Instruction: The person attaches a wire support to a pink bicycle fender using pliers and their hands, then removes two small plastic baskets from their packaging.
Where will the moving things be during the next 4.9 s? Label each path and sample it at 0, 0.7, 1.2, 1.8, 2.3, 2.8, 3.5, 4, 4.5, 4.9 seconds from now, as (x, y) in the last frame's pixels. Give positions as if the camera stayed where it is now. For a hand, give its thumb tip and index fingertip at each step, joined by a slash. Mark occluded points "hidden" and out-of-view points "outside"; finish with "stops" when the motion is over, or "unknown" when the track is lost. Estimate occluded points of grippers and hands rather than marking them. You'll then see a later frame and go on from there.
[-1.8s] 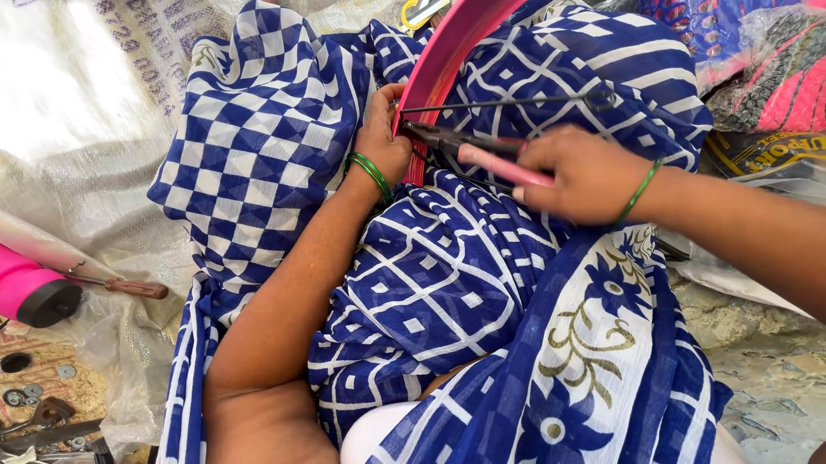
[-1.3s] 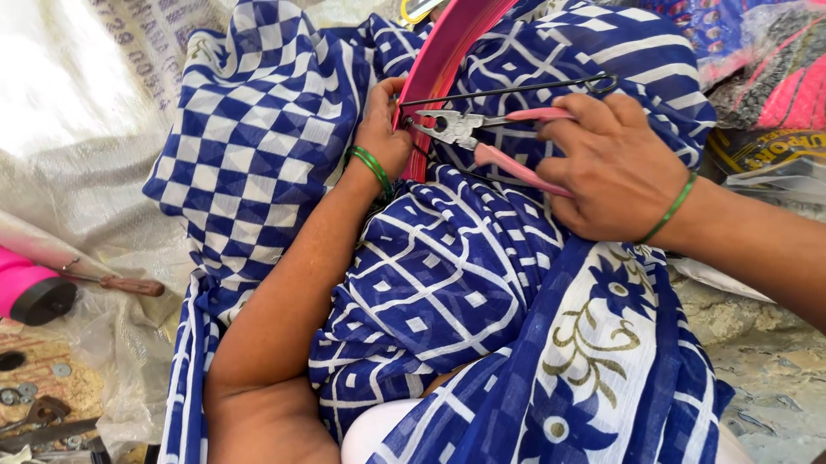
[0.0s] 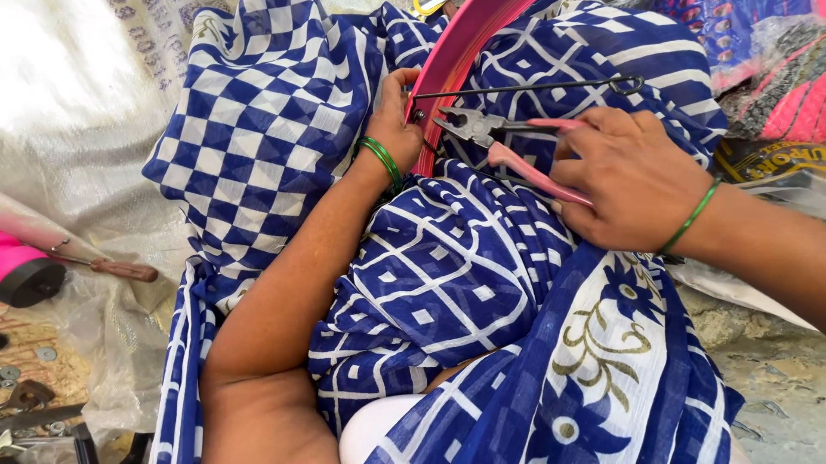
pink-handled pliers: (498, 134) (483, 132) (489, 143) (484, 128) (483, 132) (488, 129) (480, 129) (493, 142) (478, 132) (477, 129)
left hand: (412, 128)/(415, 73) (414, 125)/(418, 70) (416, 123)/(416, 67) (415, 123)/(415, 64) (410, 124)/(413, 64) (415, 126)/(421, 64) (412, 125)/(422, 60) (413, 122)/(414, 56) stops
right hand: (564, 207)/(560, 186) (544, 191)/(549, 172) (550, 194)/(537, 185) (548, 186)/(554, 165) (536, 175)/(534, 185) (561, 197)/(562, 177) (541, 192)/(549, 169) (549, 200)/(547, 185) (545, 195)/(539, 169) (544, 193)/(539, 169)

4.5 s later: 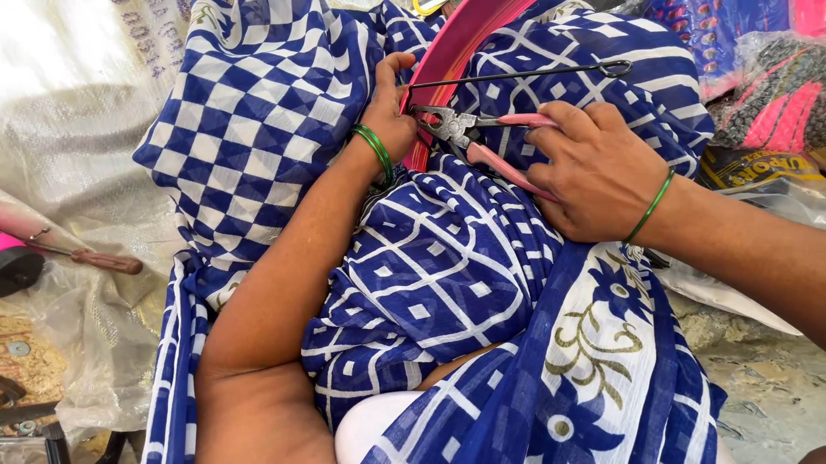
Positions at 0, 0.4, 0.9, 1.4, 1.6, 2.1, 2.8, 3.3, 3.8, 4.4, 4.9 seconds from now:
pink bicycle fender with black wire support: (447, 57) (446, 56) (448, 55) (448, 55) (448, 56) (450, 57) (435, 64) (436, 33) outside outside outside
pink-handled pliers: (478, 134) (476, 132) (480, 131) (477, 130) (478, 131) (479, 129) (477, 138) (541, 152) (647, 114) outside outside
left hand: (408, 124)/(412, 57) (407, 125)/(412, 57) (410, 120)/(412, 54) (416, 121)/(412, 57) (413, 122)/(412, 56) (410, 123)/(413, 60) (411, 117)/(404, 61) (402, 111)/(399, 53) (418, 98)/(422, 23) (459, 156)/(416, 29) (472, 164)/(427, 49)
right hand: (539, 199)/(534, 174) (538, 197)/(534, 173) (538, 196)/(541, 171) (536, 197)/(534, 173) (534, 196)/(534, 172) (541, 176)/(518, 97) (514, 184)/(496, 164) (592, 220)/(582, 197) (578, 201)/(641, 112) (487, 95)/outside (488, 81)/(472, 2)

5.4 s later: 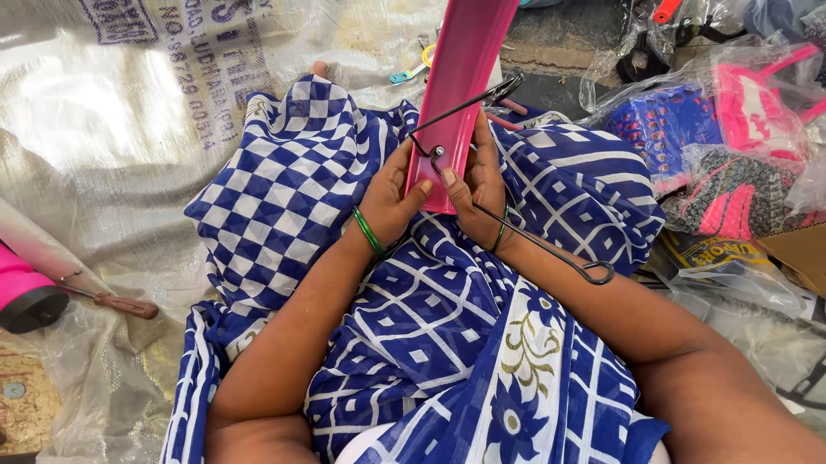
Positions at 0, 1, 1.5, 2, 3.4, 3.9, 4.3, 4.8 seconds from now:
pink bicycle fender with black wire support: (462, 71) (564, 68) (595, 84) (589, 81) outside outside (404, 21) (541, 109)
pink-handled pliers: (503, 110) (503, 110) (503, 110) (503, 110) (461, 86) (613, 25) (706, 126) (562, 212)
left hand: (432, 186)/(410, 127) (404, 175)/(423, 148) (395, 170)/(417, 152) (395, 169)/(418, 148) (325, 121)/(313, 79) (323, 106)/(322, 76) (358, 150)/(363, 128) (398, 193)/(407, 168)
right hand: (444, 174)/(479, 110) (453, 207)/(481, 93) (444, 212)/(470, 105) (450, 216)/(472, 102) (465, 109)/(483, 108) (647, 86)/(622, 103) (737, 205)/(699, 239) (584, 265)/(564, 234)

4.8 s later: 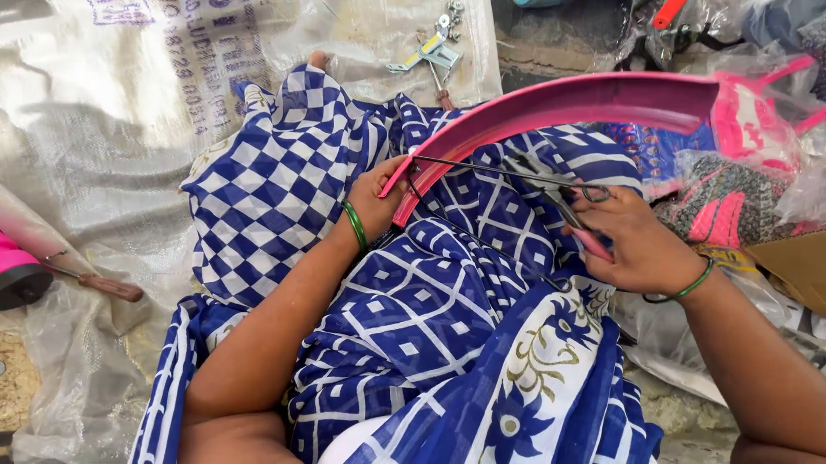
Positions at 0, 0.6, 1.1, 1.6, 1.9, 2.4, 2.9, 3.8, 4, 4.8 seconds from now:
pink bicycle fender with black wire support: (549, 103) (546, 118) (544, 116) (537, 109) (531, 106) (524, 104) (524, 104) (517, 105) (511, 103) (509, 100)
pink-handled pliers: (565, 206) (487, 186) (487, 192) (492, 209) (499, 184) (482, 174) (476, 178) (480, 199) (484, 194) (474, 172)
left hand: (402, 182)/(412, 157) (414, 186)/(426, 167) (417, 185)/(426, 168) (416, 179)/(425, 156) (411, 175)/(420, 159) stops
right hand: (584, 259)/(566, 227) (518, 218)/(526, 208) (512, 233)/(523, 223) (498, 236)/(498, 242) (528, 232)/(530, 219) (517, 211)/(521, 199) (518, 206)/(522, 199) (496, 226)/(491, 232) (519, 248)/(517, 237) (508, 206)/(518, 194)

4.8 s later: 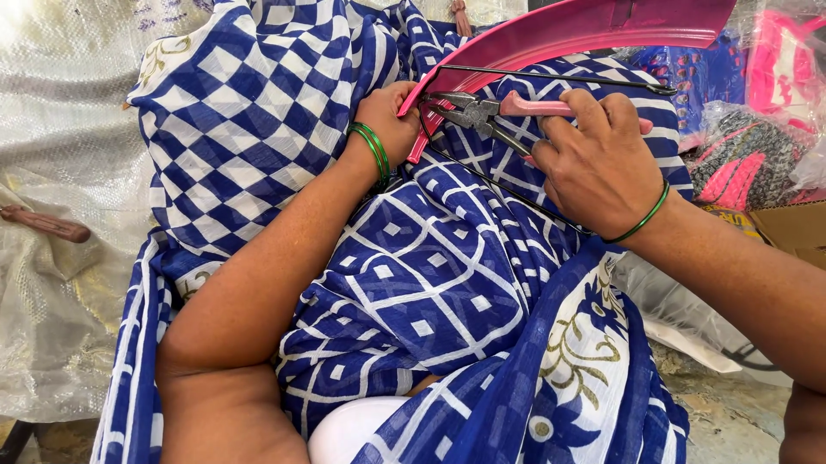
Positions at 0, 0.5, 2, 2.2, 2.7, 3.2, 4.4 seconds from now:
pink bicycle fender with black wire support: (552, 31) (551, 31) (550, 24) (551, 24) (548, 31) (542, 34) outside
pink-handled pliers: (503, 120) (499, 117) (496, 112) (495, 111) (500, 122) (499, 127) (533, 56)
left hand: (416, 107)/(428, 92) (416, 107)/(427, 91) (411, 104)/(427, 87) (411, 105)/(428, 87) (413, 108)/(426, 91) (415, 106)/(429, 89) (297, 9)/outside
right hand: (538, 165)/(552, 153) (531, 165)/(551, 153) (531, 156)/(545, 141) (534, 151)/(548, 138) (533, 163)/(534, 85) (528, 181)/(536, 120) (550, 110)/(540, 86)

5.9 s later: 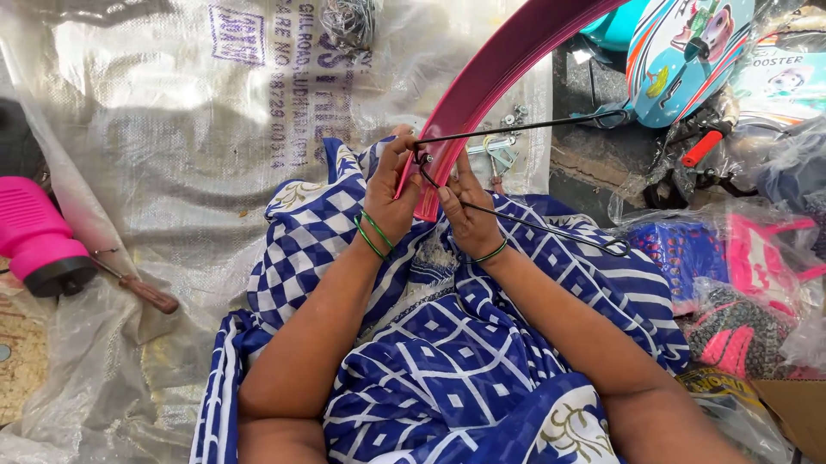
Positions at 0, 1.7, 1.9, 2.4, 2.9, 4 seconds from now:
pink bicycle fender with black wire support: (497, 67) outside outside outside hidden hidden
left hand: (419, 174)/(417, 139) outside outside outside (315, 352)/(293, 319) (434, 389)/(437, 367)
right hand: (442, 187)/(464, 144) outside outside (223, 418)/(187, 422) (580, 200)/(582, 183) (688, 293)/(708, 285)

